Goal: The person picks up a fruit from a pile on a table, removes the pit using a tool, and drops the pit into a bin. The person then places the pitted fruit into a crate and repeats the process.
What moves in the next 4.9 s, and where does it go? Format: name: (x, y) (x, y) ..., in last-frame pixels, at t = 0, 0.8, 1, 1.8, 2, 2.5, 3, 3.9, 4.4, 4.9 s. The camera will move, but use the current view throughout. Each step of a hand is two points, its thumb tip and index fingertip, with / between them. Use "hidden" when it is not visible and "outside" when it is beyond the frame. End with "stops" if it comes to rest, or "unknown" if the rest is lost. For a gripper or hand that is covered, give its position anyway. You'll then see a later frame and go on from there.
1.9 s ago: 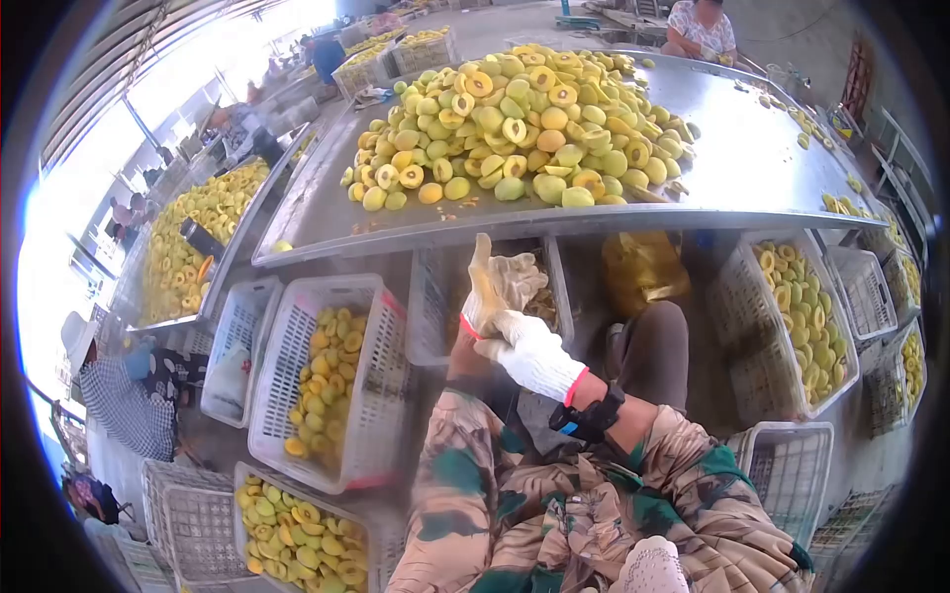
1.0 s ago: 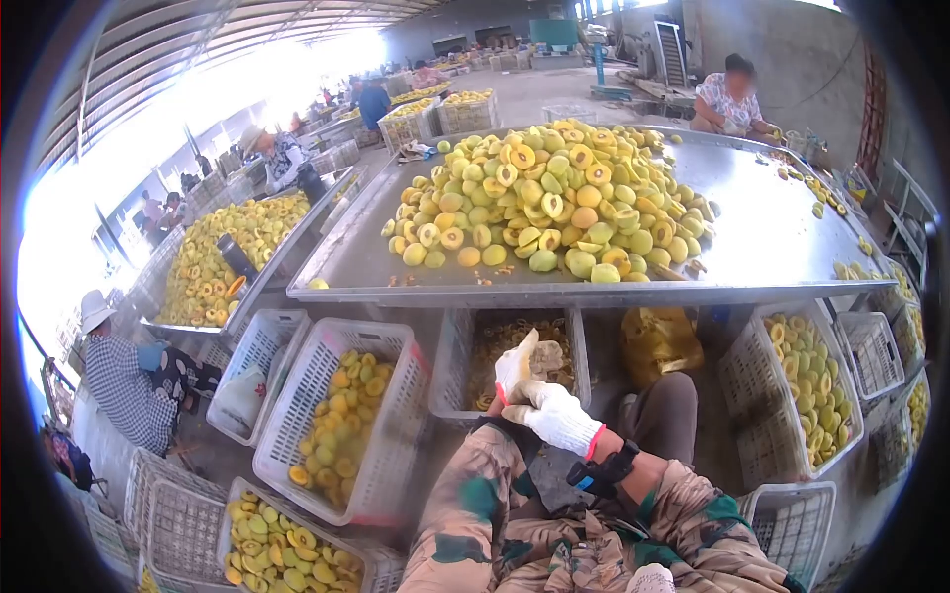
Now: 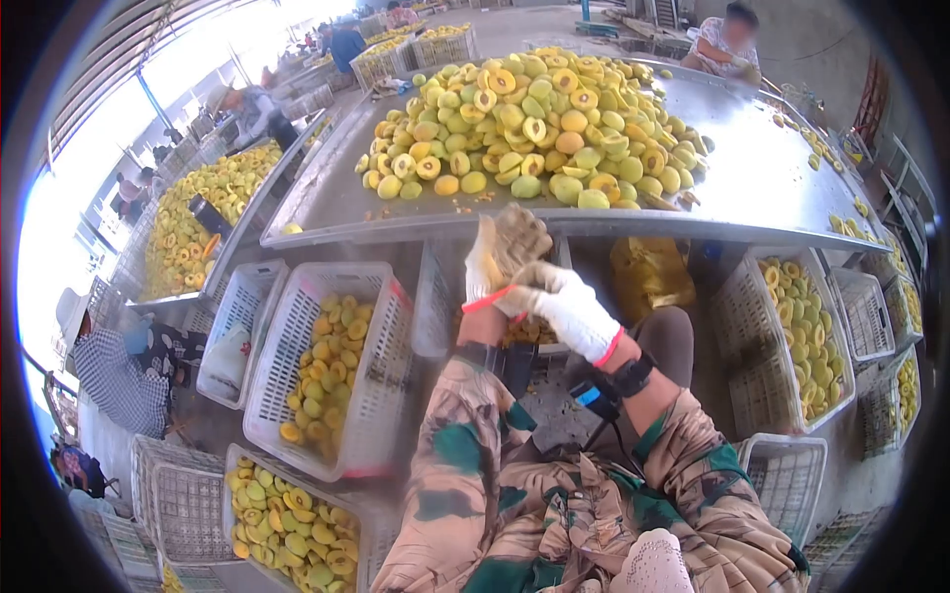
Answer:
wooden-handled pitting tool: (661, 202) (661, 202) (661, 202) (661, 202) (661, 202) (661, 202) hidden hidden (630, 194) (521, 252)
yellow peach half: hidden hidden hidden hidden hidden hidden (619, 194) (545, 272) (508, 260) (502, 275)
left hand: (480, 218)/(517, 212) (445, 236)/(459, 213) (453, 235)/(466, 213) (525, 247)/(507, 229) (541, 289)/(534, 272) (536, 317)/(533, 275) (565, 287)/(563, 282) (508, 254)/(548, 253) (469, 243)/(506, 238) (471, 256)/(511, 246)
right hand: (510, 295)/(511, 296) (515, 299)/(515, 290) (531, 289)/(533, 287) (559, 300)/(556, 284) (528, 319)/(533, 301) (551, 344)/(544, 331) (612, 179)/(620, 172) (652, 195)/(666, 195) (627, 215)/(637, 202) (515, 277)/(523, 250)

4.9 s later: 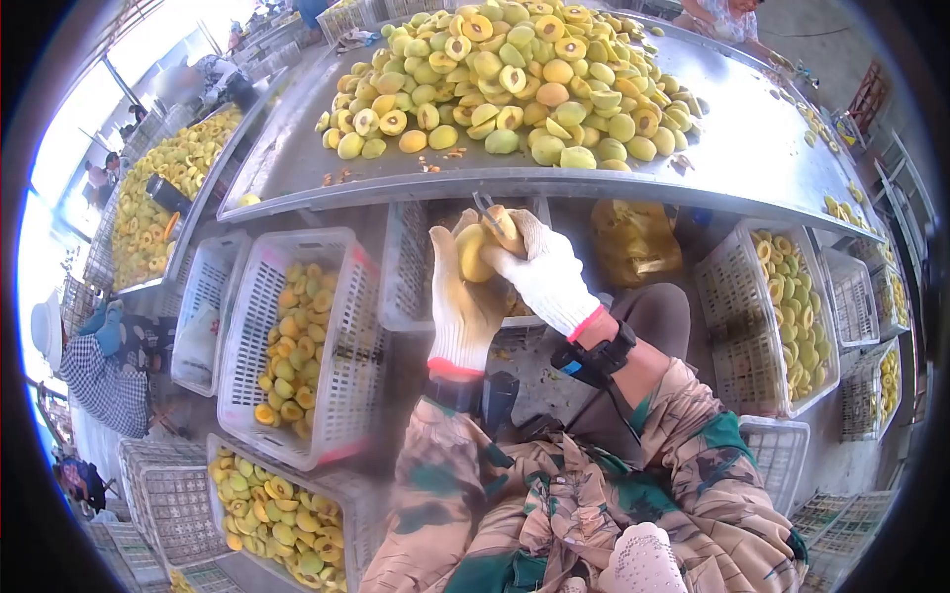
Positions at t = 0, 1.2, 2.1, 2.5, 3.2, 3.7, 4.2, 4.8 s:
wooden-handled pitting tool: (496, 225) (490, 263) (494, 282) (488, 292) (499, 301) (506, 298) (493, 262) (506, 238)
yellow peach half: (473, 252) (464, 247) (479, 257) (477, 264) (489, 271) (500, 271) (491, 243) (323, 285)
left hand: (436, 230)/(484, 216) (430, 235)/(450, 219) (446, 229)/(482, 234) (430, 231)/(474, 239) (451, 233)/(487, 247) (464, 228)/(513, 249) (462, 210)/(505, 225) (340, 278)/(316, 260)
right hand: (489, 253)/(499, 220) (483, 294)/(499, 278) (484, 311)/(494, 301) (487, 322)/(491, 314) (490, 330)/(487, 331) (498, 329)/(500, 336) (497, 297)/(506, 307) (502, 265)/(514, 267)

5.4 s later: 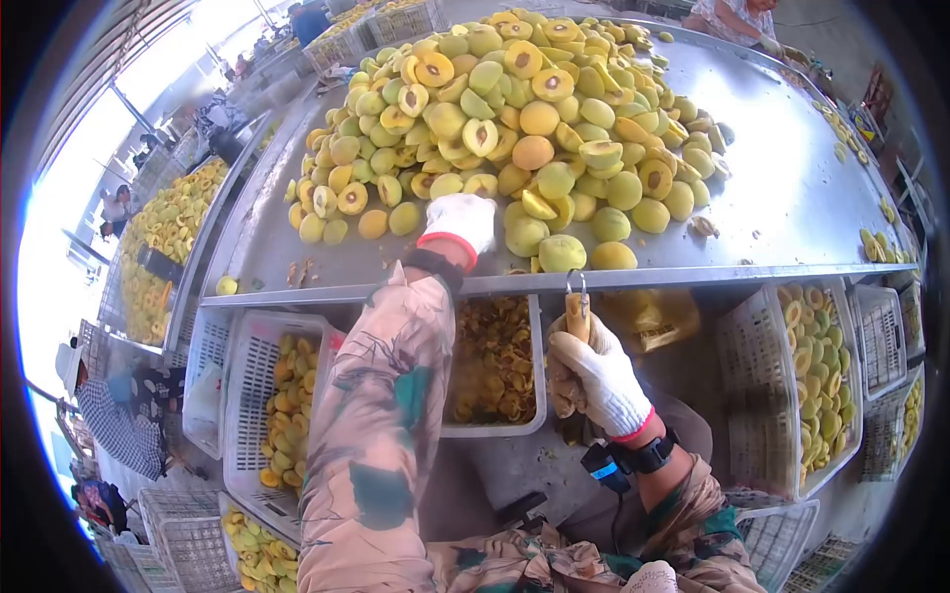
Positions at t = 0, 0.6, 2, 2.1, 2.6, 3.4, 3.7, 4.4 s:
wooden-handled pitting tool: (577, 308) (484, 336) (455, 369) (454, 369) (442, 380) (446, 364) (448, 380) (431, 395)
yellow peach half: hidden (433, 313) (431, 338) (432, 339) (417, 357) (425, 339) (437, 352) (424, 361)
left hand: (484, 238)/(486, 209) (400, 297)/(430, 271) (409, 327)/(436, 328) (409, 323)/(432, 327) (391, 326)/(423, 342) (385, 326)/(427, 322) (398, 319)/(445, 336) (379, 325)/(433, 343)
right hand: (556, 336)/(554, 336) (477, 373)/(475, 360) (452, 400)/(458, 387) (449, 402)/(454, 393) (436, 415)/(437, 400) (445, 399)/(457, 385) (447, 405)/(459, 403) (430, 430)/(439, 425)

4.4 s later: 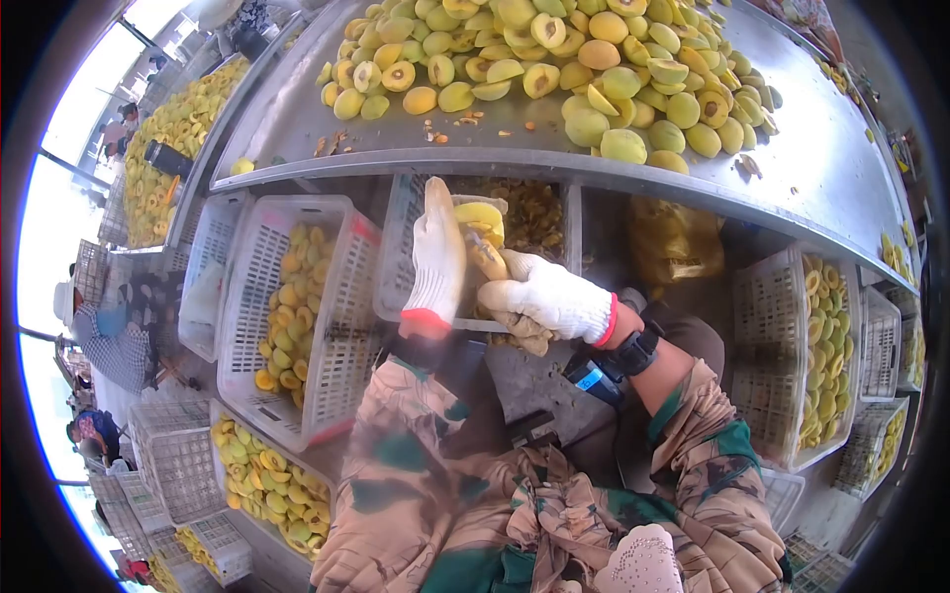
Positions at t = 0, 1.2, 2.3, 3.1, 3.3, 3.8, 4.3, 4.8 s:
wooden-handled pitting tool: (487, 258) (534, 277) (503, 231) (476, 260) (478, 264) (485, 247) (480, 258) (481, 256)
green-yellow peach half: (586, 126) (596, 133) (452, 219) (459, 238) (458, 240) (449, 234) (454, 245) (461, 248)
left hand: (435, 178)/(488, 209) (581, 135)/(607, 117) (413, 201)/(439, 188) (435, 208)/(452, 204) (440, 207)/(453, 205) (413, 223)/(442, 196) (414, 216)/(469, 215) (432, 219)/(482, 213)
right hand: (481, 298)/(490, 295) (553, 296)/(556, 295) (492, 268)/(497, 275) (472, 288)/(486, 276) (472, 291)/(482, 289) (479, 274)/(484, 283) (488, 285)/(498, 258) (491, 275)/(497, 263)

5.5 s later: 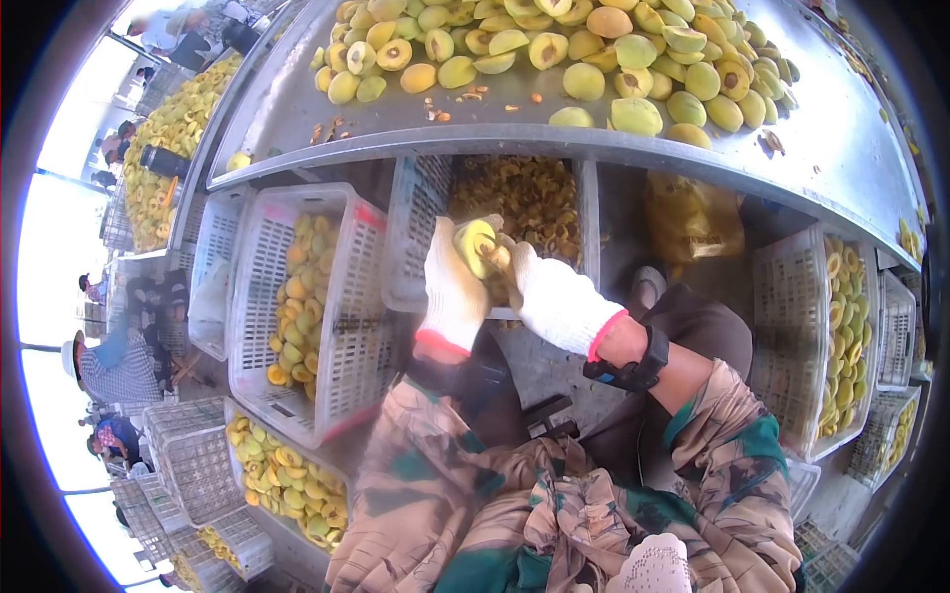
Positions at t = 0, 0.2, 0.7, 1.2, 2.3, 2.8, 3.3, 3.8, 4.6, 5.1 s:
wooden-handled pitting tool: (497, 259) (500, 259) (503, 254) (514, 267) (515, 260) (510, 266) (490, 269) (510, 243) (518, 243) (543, 235)
green-yellow peach half: (475, 248) (476, 245) (480, 237) (491, 260) (508, 233) (505, 233) (488, 234) (435, 229) (269, 345) hidden
left hand: (439, 217)/(489, 220) (439, 222)/(487, 224) (445, 209)/(493, 207) (473, 217)/(509, 242) (470, 186)/(519, 213) (466, 183)/(520, 199) (464, 175)/(505, 199) (389, 210)/(432, 200) (238, 352)/(256, 332) (260, 376)/(247, 374)
right hand: (511, 279)/(518, 261) (509, 283)/(519, 270) (509, 279)/(523, 263) (527, 296)/(536, 279) (511, 291)/(519, 305) (507, 300)/(524, 296) (489, 310)/(502, 320) (504, 274)/(514, 279) (512, 274)/(516, 272) (533, 261)/(537, 256)

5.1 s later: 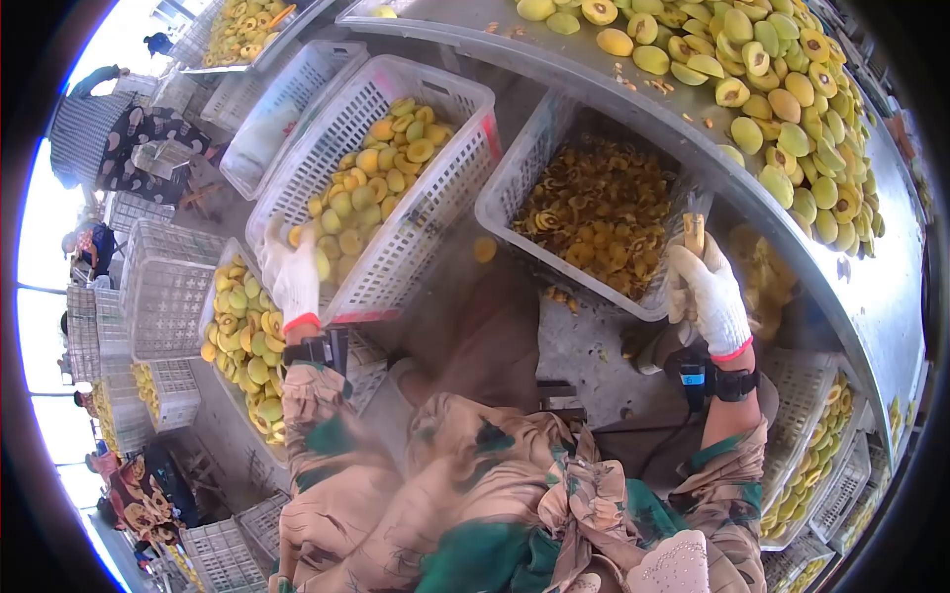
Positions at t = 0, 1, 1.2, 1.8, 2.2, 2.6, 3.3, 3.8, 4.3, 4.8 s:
wooden-handled pitting tool: (693, 233) (649, 213) (644, 211) (770, 248) (799, 258) (800, 249) (673, 245) (661, 227) (645, 205) (645, 219)
orange-yellow peach half: (484, 249) (414, 239) (402, 238) hidden hidden hidden hidden hidden hidden hidden
large yellow peach half: hidden hidden hidden hidden hidden (739, 78) (577, 132) (519, 121) (552, 156) (632, 188)
left hand: (310, 224)/(292, 217) (480, 244)/(475, 240) (420, 251)/(409, 239) (548, 98)/(544, 60) (738, 95)/(743, 87) (746, 74)/(733, 62) (545, 93)/(584, 106) (476, 95)/(523, 95) (522, 115)/(561, 131) (610, 136)/(634, 159)
right hand: (678, 248)/(674, 246) (637, 227)/(634, 227) (630, 226)/(629, 224) (751, 258)/(742, 256) (787, 264)/(778, 256) (785, 255)/(773, 250) (672, 263)/(678, 256) (642, 234)/(643, 234) (645, 234)/(649, 223) (636, 249)/(651, 243)

